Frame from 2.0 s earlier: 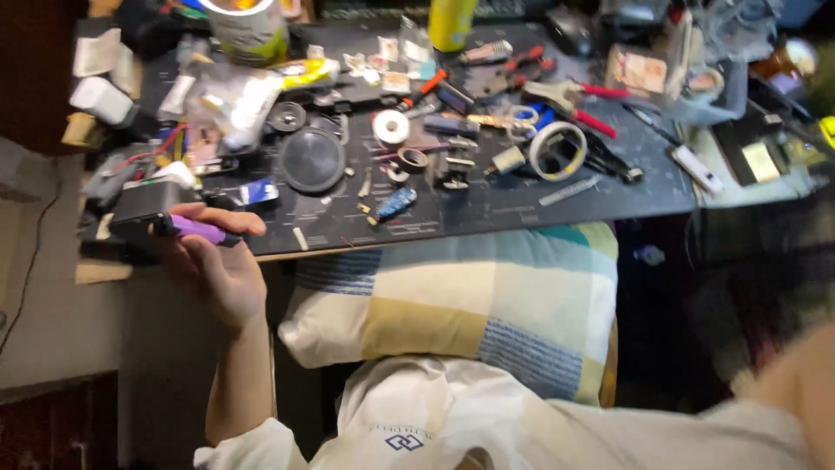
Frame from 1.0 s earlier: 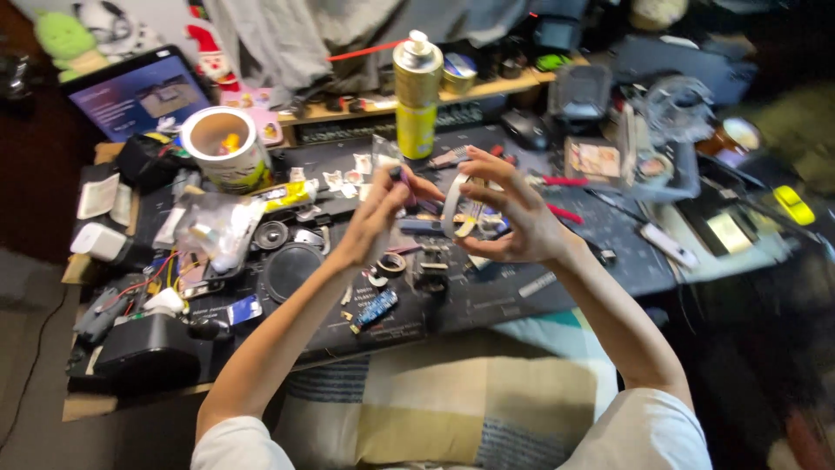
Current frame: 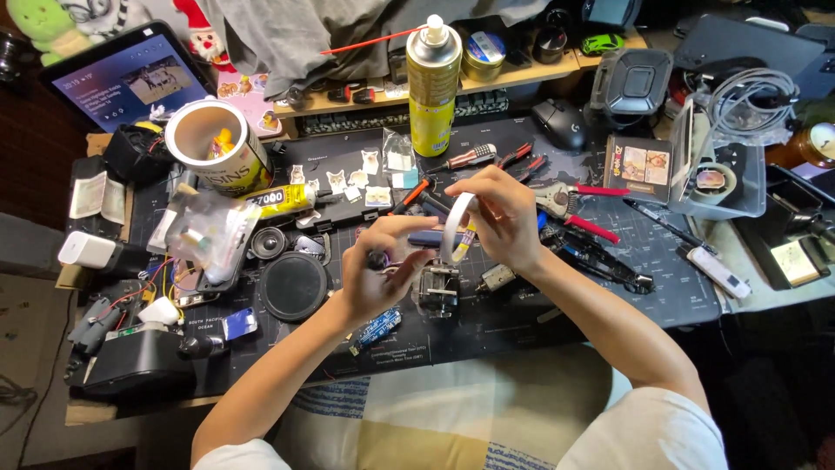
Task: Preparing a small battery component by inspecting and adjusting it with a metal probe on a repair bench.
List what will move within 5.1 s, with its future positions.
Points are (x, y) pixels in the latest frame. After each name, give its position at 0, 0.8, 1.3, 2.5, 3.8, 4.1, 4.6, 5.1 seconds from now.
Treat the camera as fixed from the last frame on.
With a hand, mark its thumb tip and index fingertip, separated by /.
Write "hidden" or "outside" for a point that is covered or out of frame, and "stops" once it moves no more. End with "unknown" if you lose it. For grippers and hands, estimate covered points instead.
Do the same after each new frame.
purple cylindrical battery with black ends: (381, 262) (389, 251) (379, 240) (410, 213) (414, 206) (406, 213) (371, 334) (385, 329)
white tape roll: (458, 228) (434, 222) (446, 244) (456, 207) (469, 202) (464, 203) (469, 202) (470, 204)
left hand: (438, 256)/(404, 261) (436, 240)/(409, 254) (432, 235)/(397, 239) (408, 219)/(418, 196) (405, 214)/(404, 189) (402, 219)/(396, 192) (385, 338)/(379, 320) (395, 334)/(386, 322)
right hand: (464, 195)/(447, 192) (448, 230)/(430, 185) (431, 272)/(420, 211) (449, 213)/(444, 213) (436, 224)/(445, 200) (433, 221)/(445, 199) (440, 219)/(450, 199) (440, 222)/(449, 202)

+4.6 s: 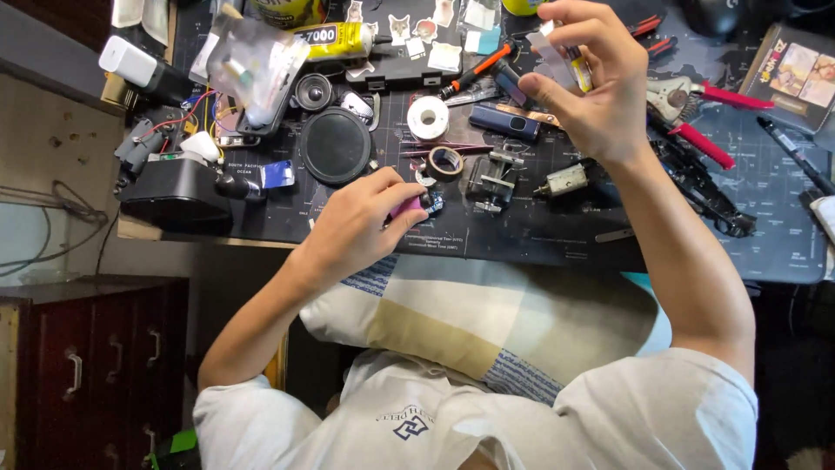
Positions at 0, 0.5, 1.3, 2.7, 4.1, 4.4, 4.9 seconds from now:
purple cylindrical battery with black ends: (410, 205) (424, 206) (423, 206) (483, 86) (485, 101) stops
white tape roll: (566, 60) (569, 64) (564, 64) (546, 89) (525, 85) stops
left hand: (424, 213)/(421, 192) (434, 214)/(428, 199) (435, 213)/(429, 197) (466, 96)/(474, 60) (482, 129)/(483, 97) stops
right hand: (523, 75)/(544, 47) (523, 78)/(542, 53) (516, 78)/(540, 58) (531, 101)/(523, 99) (493, 109)/(502, 107) stops

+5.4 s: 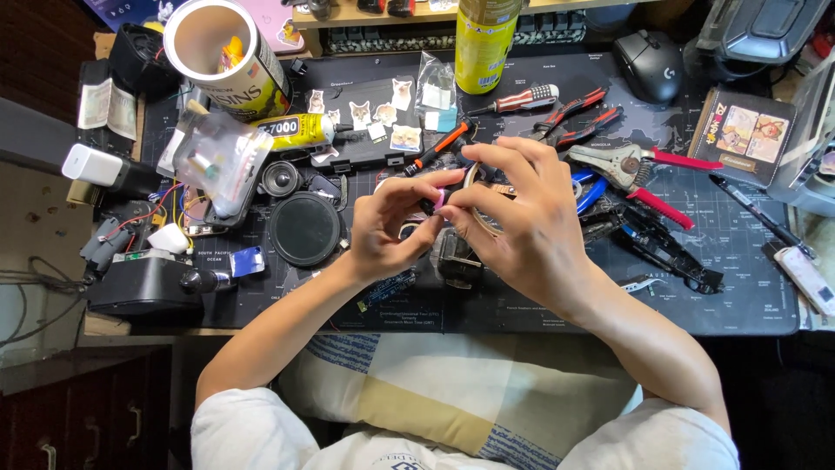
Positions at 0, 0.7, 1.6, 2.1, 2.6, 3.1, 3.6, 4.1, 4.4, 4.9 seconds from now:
purple cylindrical battery with black ends: (438, 200) (437, 200) (428, 186) (432, 188) (434, 201) (440, 202) (436, 199) stops
white tape roll: (479, 193) (482, 194) (495, 190) (505, 194) (505, 193) (504, 193) (500, 184) stops
left hand: (443, 221)/(437, 196) (438, 220)/(435, 197) (420, 206)/(419, 191) (419, 211)/(417, 194) (419, 213)/(421, 199) (421, 218)/(424, 201) (420, 214)/(423, 199) (423, 219)/(423, 200) (423, 218)/(423, 201) (430, 217)/(423, 205)
right hand: (447, 204)/(457, 203) (446, 203)/(459, 201) (450, 213)/(461, 181) (467, 218)/(470, 177) (470, 213)/(468, 172) (466, 211)/(459, 178) (463, 205)/(458, 172) (463, 201)/(461, 166) stops

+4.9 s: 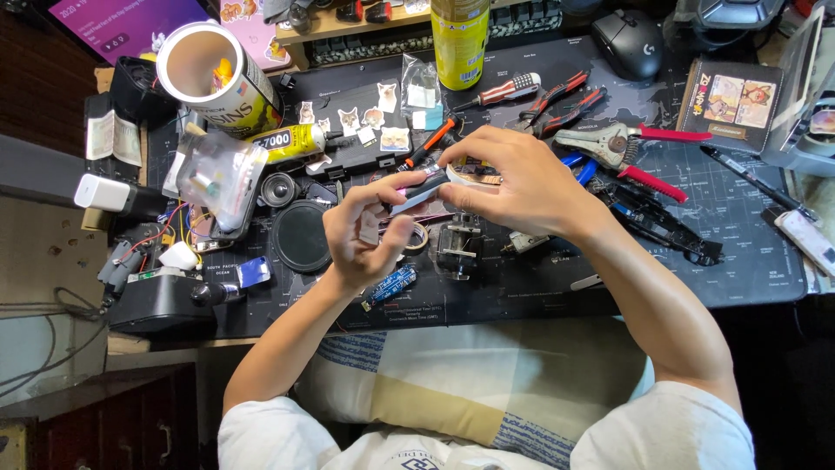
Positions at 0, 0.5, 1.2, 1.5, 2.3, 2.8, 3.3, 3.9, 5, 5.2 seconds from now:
purple cylindrical battery with black ends: (415, 193) (414, 191) (413, 191) (412, 191) (412, 187) (426, 209) (411, 224) (419, 221) (415, 218) (409, 219)
white tape roll: (476, 175) (477, 175) (476, 175) (475, 176) (475, 174) (481, 192) (467, 204) (461, 207) (451, 201) (450, 201)
left hand: (413, 214)/(405, 202) (410, 202)/(404, 199) (415, 204)/(404, 195) (418, 201)/(403, 189) (399, 195)/(406, 174) (418, 213)/(435, 195) (415, 226)/(408, 221) (421, 234)/(435, 205) (427, 221)/(434, 204) (426, 217)/(437, 211)
right hand: (442, 193)/(438, 164) (442, 197)/(438, 163) (441, 196)/(441, 165) (439, 198)/(441, 167) (452, 194)/(444, 157) (450, 210)/(451, 179) (447, 221)/(439, 194) (443, 224)/(440, 219) (439, 217)/(435, 218) (434, 216)/(431, 219)

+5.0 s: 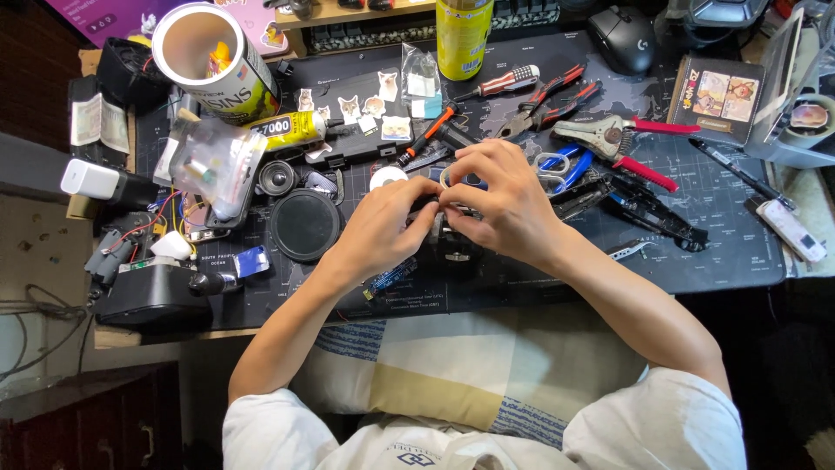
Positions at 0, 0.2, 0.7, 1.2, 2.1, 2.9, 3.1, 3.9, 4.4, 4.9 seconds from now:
purple cylindrical battery with black ends: (424, 204) (419, 204) (415, 197) (411, 190) (389, 174) (396, 186) (398, 185) (409, 174) (407, 172) (407, 182)
white tape roll: (463, 185) (463, 184) (465, 194) (471, 189) (467, 185) (540, 104) (560, 70) (517, 63) stops
left hand: (437, 206)/(443, 189) (436, 202)/(446, 196) (434, 200)/(443, 205) (409, 176)/(430, 181) (389, 152)/(404, 152) (405, 168)/(408, 152) (405, 167)/(406, 148) (394, 185)/(386, 160) (392, 183)/(391, 160) (401, 188)/(401, 176)
right hand: (448, 202)/(445, 203) (443, 201)/(442, 204) (441, 198)/(438, 201) (450, 194)/(449, 190) (445, 202)/(465, 195) (532, 120)/(541, 146) (535, 79)/(545, 97) (427, 200)/(414, 139) (405, 184)/(399, 161) (406, 190)/(406, 170)

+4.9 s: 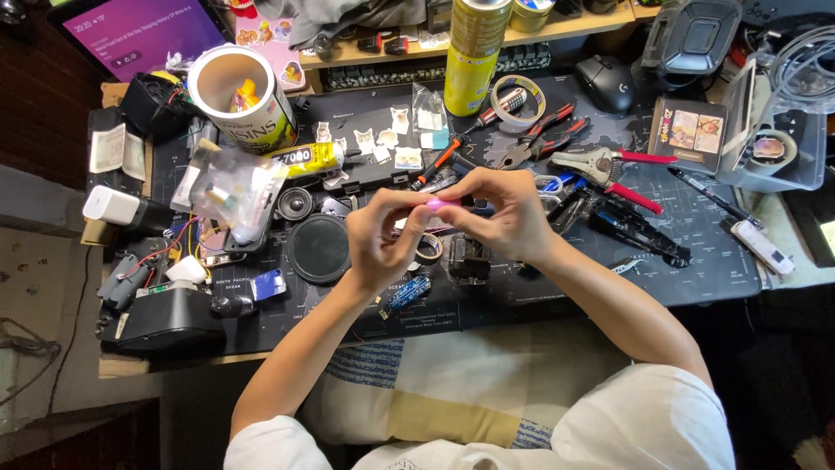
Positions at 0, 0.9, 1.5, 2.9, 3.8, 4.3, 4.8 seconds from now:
purple cylindrical battery with black ends: (436, 205) (441, 208) (442, 197) (438, 209) (449, 219) (450, 211) (436, 203)
metal tweezers (probe): (624, 266) (624, 266) (624, 266) (624, 266) (630, 247) (552, 146) (538, 195)
left hand: (429, 210)/(429, 200) (425, 199)/(427, 197) (433, 212)/(426, 174) (445, 211)/(433, 189) (456, 221)/(458, 196) (461, 200)/(459, 181) (431, 178)/(434, 170)
right hand: (438, 212)/(437, 194) (433, 217)/(439, 201) (441, 210)/(442, 190) (455, 206)/(448, 196) (626, 245)/(629, 245) (516, 141)/(515, 130) (492, 178)/(496, 175)

